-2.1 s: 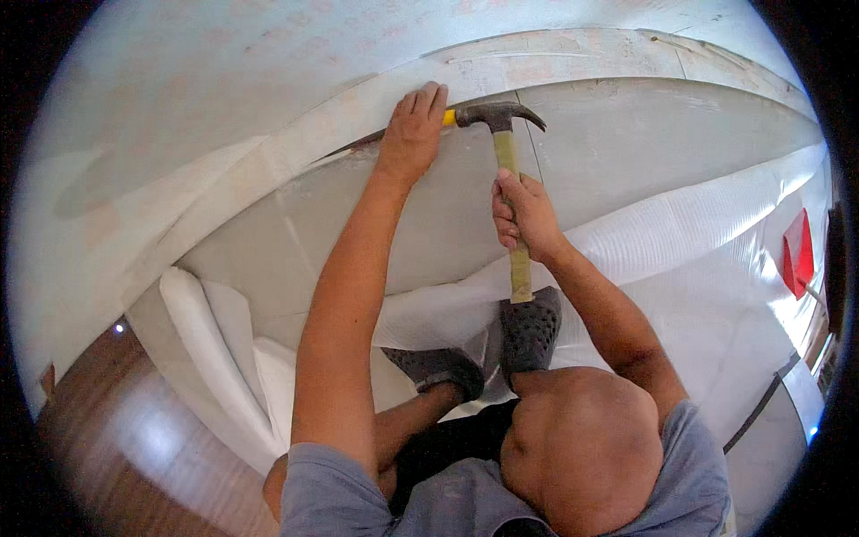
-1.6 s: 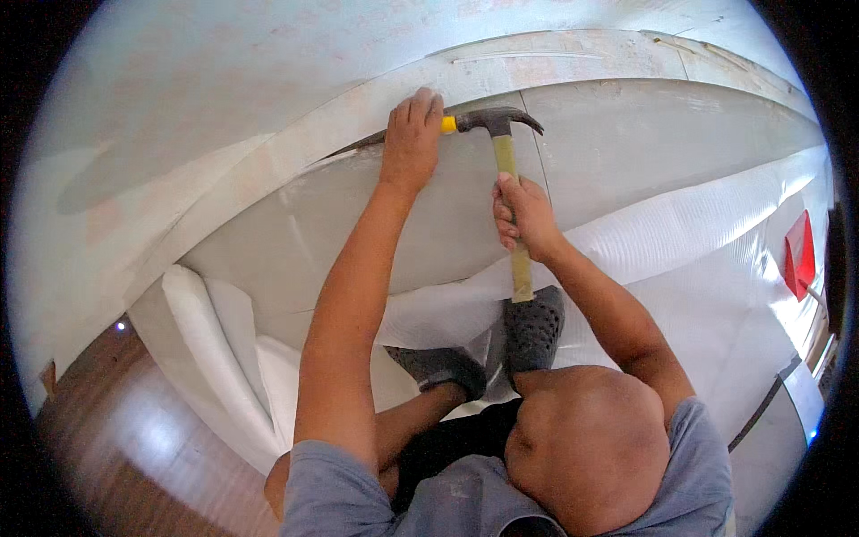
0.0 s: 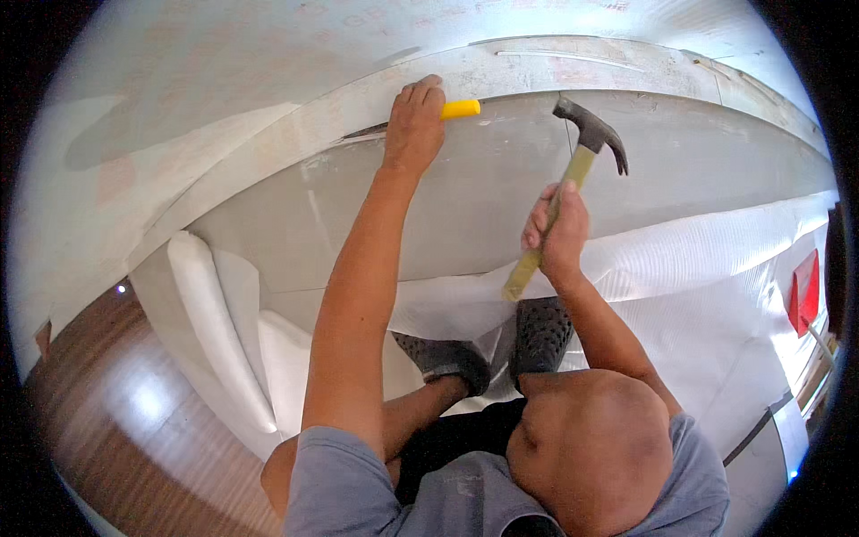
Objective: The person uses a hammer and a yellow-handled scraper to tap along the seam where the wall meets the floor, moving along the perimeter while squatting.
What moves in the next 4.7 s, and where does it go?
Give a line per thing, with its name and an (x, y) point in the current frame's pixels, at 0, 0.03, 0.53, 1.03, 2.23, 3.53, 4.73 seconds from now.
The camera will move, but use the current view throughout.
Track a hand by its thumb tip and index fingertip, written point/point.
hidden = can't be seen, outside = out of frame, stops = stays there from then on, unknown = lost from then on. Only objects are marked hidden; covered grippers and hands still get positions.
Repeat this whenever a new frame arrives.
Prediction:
claw hammer with yellow-green handle: (574, 175) (569, 171) (568, 168) (570, 165) (514, 165) (499, 169) (494, 164)
yellow-handled scraper: (448, 110) (450, 109) (448, 108) (444, 114) (437, 112) (424, 119) (420, 118)
left hand: (432, 106)/(439, 95) (433, 106)/(440, 95) (433, 108)/(438, 94) (428, 113)/(436, 98) (420, 112)/(431, 97) (412, 125)/(422, 107) (410, 124)/(421, 102)
right hand: (563, 180)/(538, 199) (556, 177)/(533, 197) (546, 174)/(527, 194) (557, 172)/(537, 192) (517, 169)/(508, 193) (499, 178)/(492, 203) (494, 173)/(490, 197)

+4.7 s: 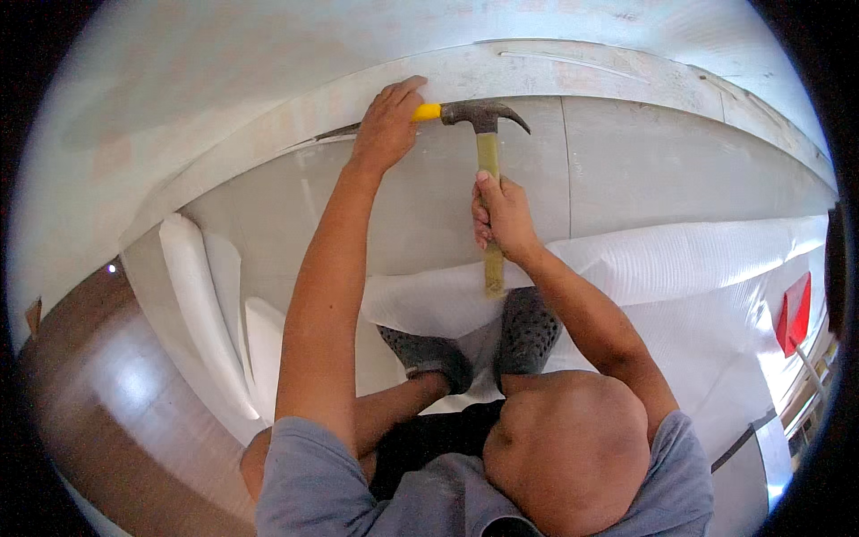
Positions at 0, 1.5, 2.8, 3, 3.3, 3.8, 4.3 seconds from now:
claw hammer with yellow-green handle: (489, 165) (453, 176) (488, 208) (499, 211) (566, 261) (508, 436) (493, 184)
yellow-handled scraper: (419, 114) (395, 117) (459, 133) (390, 153) (382, 141) (384, 115) (414, 92)
left hand: (408, 120)/(421, 99) (392, 126)/(397, 103) (439, 148)/(452, 126) (389, 165)/(394, 145) (377, 155)/(380, 135) (381, 127)/(379, 107) (408, 105)/(401, 92)
right hand: (488, 174)/(482, 198) (455, 185)/(458, 210) (475, 214)/(481, 230) (487, 215)/(497, 231) (541, 267)/(547, 288) (477, 418)/(486, 413) (478, 192)/(477, 196)

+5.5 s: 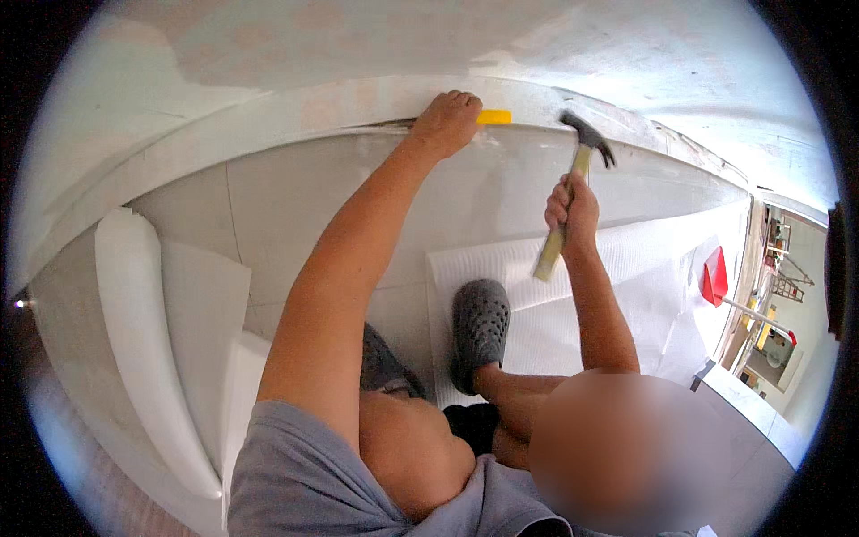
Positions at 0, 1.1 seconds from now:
claw hammer with yellow-green handle: (578, 169) (542, 164)
right hand: (570, 167)/(558, 181) (543, 165)/(538, 186)

